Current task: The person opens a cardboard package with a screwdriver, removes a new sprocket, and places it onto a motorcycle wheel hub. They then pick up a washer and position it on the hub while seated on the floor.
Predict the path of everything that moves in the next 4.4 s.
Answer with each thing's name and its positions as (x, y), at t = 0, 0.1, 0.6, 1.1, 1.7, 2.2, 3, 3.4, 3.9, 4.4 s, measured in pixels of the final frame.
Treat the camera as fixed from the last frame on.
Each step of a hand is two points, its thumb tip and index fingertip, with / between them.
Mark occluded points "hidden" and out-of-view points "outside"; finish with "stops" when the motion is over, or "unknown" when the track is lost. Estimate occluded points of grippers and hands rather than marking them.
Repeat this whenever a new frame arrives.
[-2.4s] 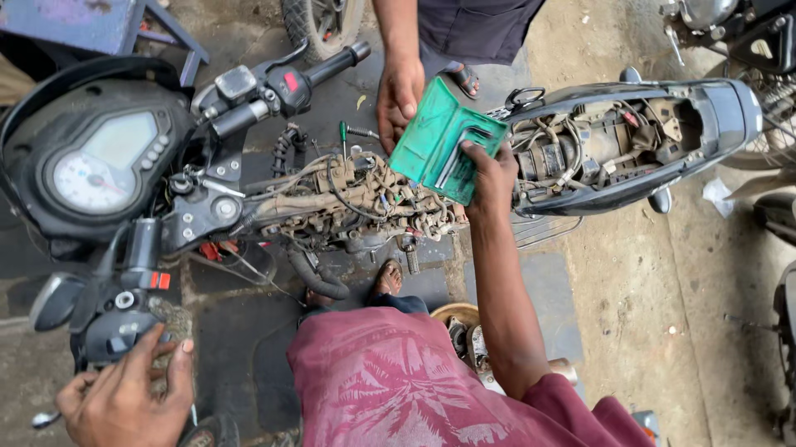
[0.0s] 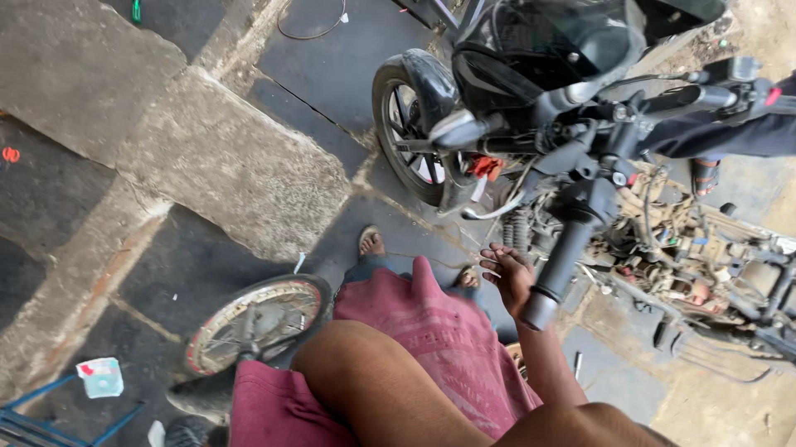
right hand: (497, 250)/(490, 242) (469, 249)/(464, 245) (361, 147)/(362, 146) (70, 167)/outside (147, 101)/(174, 52) (301, 216)/(338, 205) (63, 376)/(53, 436) outside outside outside

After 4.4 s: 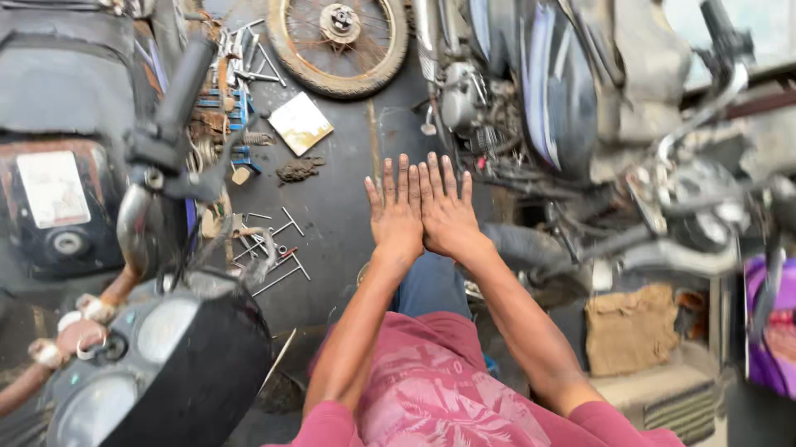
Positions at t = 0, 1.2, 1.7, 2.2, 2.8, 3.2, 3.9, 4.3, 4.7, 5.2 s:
yellow-brown cardboard box with labels: (300, 123) (290, 132) (295, 134) (302, 136) (308, 145) (310, 145) (313, 148) (316, 147) (310, 155) (315, 156)
left hand: (413, 214)/(411, 166) (286, 140)/(262, 149) (287, 146)/(276, 144) (297, 148)/(284, 151) (309, 145)/(318, 153) (309, 147)/(316, 150) (312, 148)/(324, 153) (310, 141)/(320, 151) (314, 156)/(308, 158) (267, 250)/(267, 256)
right hand: (421, 217)/(423, 164) (309, 133)/(322, 118) (312, 136)/(313, 121) (319, 133)/(321, 125) (312, 144)/(304, 133) (313, 150)/(312, 133) (316, 147)/(320, 134) (321, 135)/(323, 128) (320, 146)/(321, 128) (323, 147)/(322, 127)

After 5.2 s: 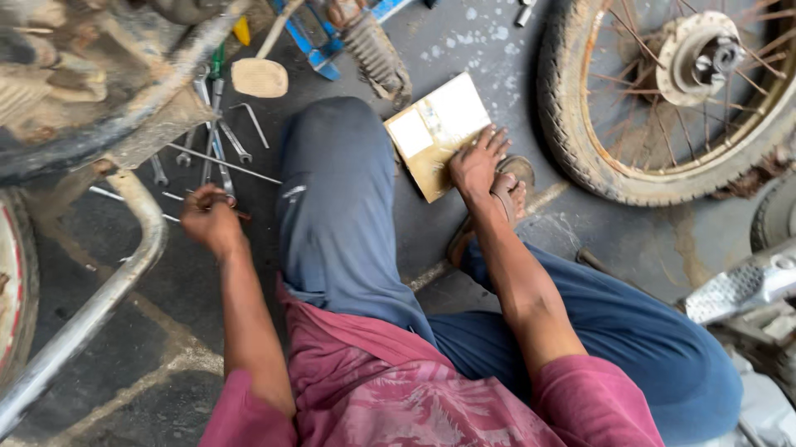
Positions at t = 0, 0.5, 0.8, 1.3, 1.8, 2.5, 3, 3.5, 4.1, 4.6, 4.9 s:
yellow-brown cardboard box with labels: (440, 134) (435, 136) (453, 132) (453, 131) (444, 128) (451, 133) (454, 143) (472, 136) stops
small red-handled screwdriver: (224, 209) (239, 221) (441, 181) (481, 142) (485, 131) (475, 138) (463, 153) (447, 174) (431, 186) (500, 113) (487, 123)
left hand: (221, 175)/(212, 180) (252, 211)/(248, 203) (436, 208)/(440, 184) (460, 184)/(429, 142) (458, 188)/(431, 148) (432, 168)/(405, 136) (434, 173)/(422, 159) (441, 158)/(452, 159) (433, 144)/(450, 159) (445, 154)/(434, 156) (444, 155)/(434, 155)
right hand: (463, 139)/(495, 118) (470, 148)/(494, 132) (467, 158)/(448, 145) (481, 138)/(489, 123) (488, 136)/(489, 121) (472, 148)/(475, 136) (459, 164)/(464, 150) (442, 184)/(452, 171) (423, 200)/(426, 201) (501, 129)/(500, 109) (485, 137)/(486, 114)

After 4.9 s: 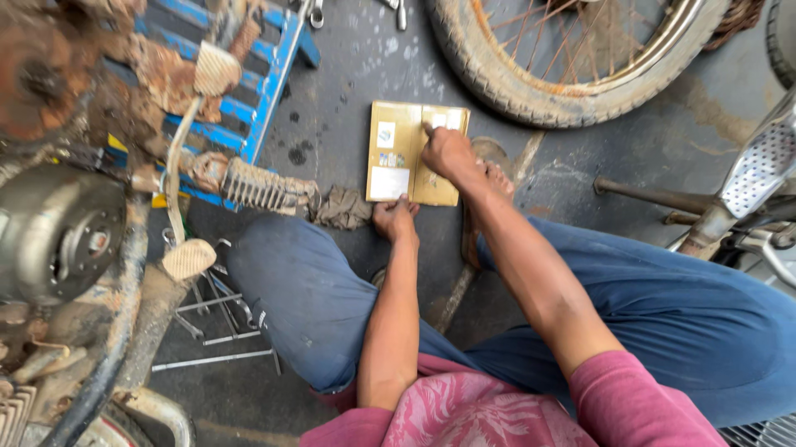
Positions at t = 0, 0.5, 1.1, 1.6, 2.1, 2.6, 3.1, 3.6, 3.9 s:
small red-handled screwdriver: (427, 128) (417, 159) (410, 203) (454, 146) (466, 144) (419, 121) (415, 124) (421, 124) (415, 120)
left hand: (404, 182)/(396, 186) (403, 181)/(393, 182) (403, 183)/(399, 184) (411, 167)/(375, 147) (419, 166)/(381, 121) (397, 158)/(392, 123) (397, 164)/(391, 127) (395, 165)/(389, 129) (351, 158)/(341, 132)
right hand: (432, 142)/(422, 119) (413, 175)/(417, 150) (406, 211)/(411, 198) (456, 168)/(459, 158) (485, 152)/(482, 144) (431, 141)/(421, 117) (425, 147)/(417, 122) (434, 144)/(423, 116) (430, 140)/(419, 113)

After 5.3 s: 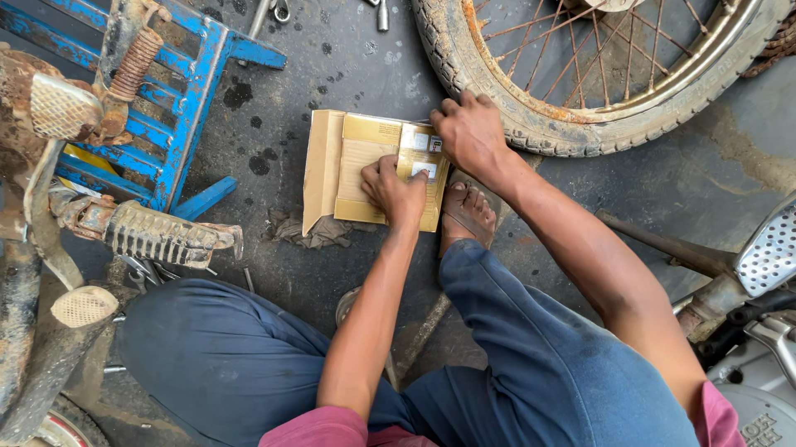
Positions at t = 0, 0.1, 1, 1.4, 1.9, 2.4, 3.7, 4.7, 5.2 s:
yellow-brown cardboard box with labels: (379, 173) (380, 172) (386, 173) (385, 174) (387, 168) (359, 157) (354, 149) stops
small red-handled screwdriver: (429, 123) (426, 122) (415, 111) (422, 134) (431, 167) hidden (452, 160) (443, 162) (447, 152)
left hand: (424, 174)/(397, 160) (422, 172)/(400, 160) (419, 172)/(404, 167) (419, 175)/(405, 171) (400, 191)/(394, 185) (392, 146)/(384, 137) (395, 142)/(417, 114) (388, 145)/(414, 122) (393, 140)/(416, 115)
right hand: (448, 129)/(439, 116) (443, 129)/(438, 120) (437, 118)/(437, 116) (429, 113)/(437, 114) (427, 181)/(440, 158) (421, 131)/(408, 93) (448, 162)/(448, 156) (441, 166)/(436, 161) (450, 158)/(446, 152)

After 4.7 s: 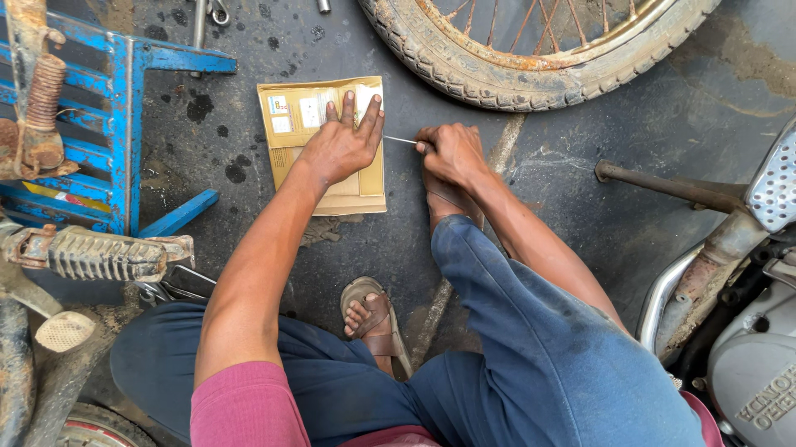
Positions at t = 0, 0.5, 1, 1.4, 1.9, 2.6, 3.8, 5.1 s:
yellow-brown cardboard box with labels: (323, 147) (325, 143) (324, 141) (324, 135) (321, 112) (335, 139) (344, 170) (277, 180)
small red-handled screwdriver: (412, 143) (416, 131) (427, 126) (417, 127) (435, 105) (435, 105) (435, 105) hidden
plain taped cardboard packet: (342, 184) (342, 184) (342, 184) (342, 184) (342, 184) (342, 184) (327, 164) (428, 84)
left hand: (360, 135)/(383, 106) (363, 129)/(383, 99) (363, 130)/(379, 101) (346, 86)/(358, 68) (319, 85)/(295, 32) (293, 186)/(258, 135) (320, 209)/(296, 192) (290, 243)/(240, 237)
right hand: (420, 147)/(416, 142) (430, 137)/(426, 132) (431, 133)/(426, 126) (427, 131)/(426, 127) (383, 149)/(365, 121) (407, 139)/(404, 125) (366, 172)/(368, 131) (495, 99)/(470, 54)

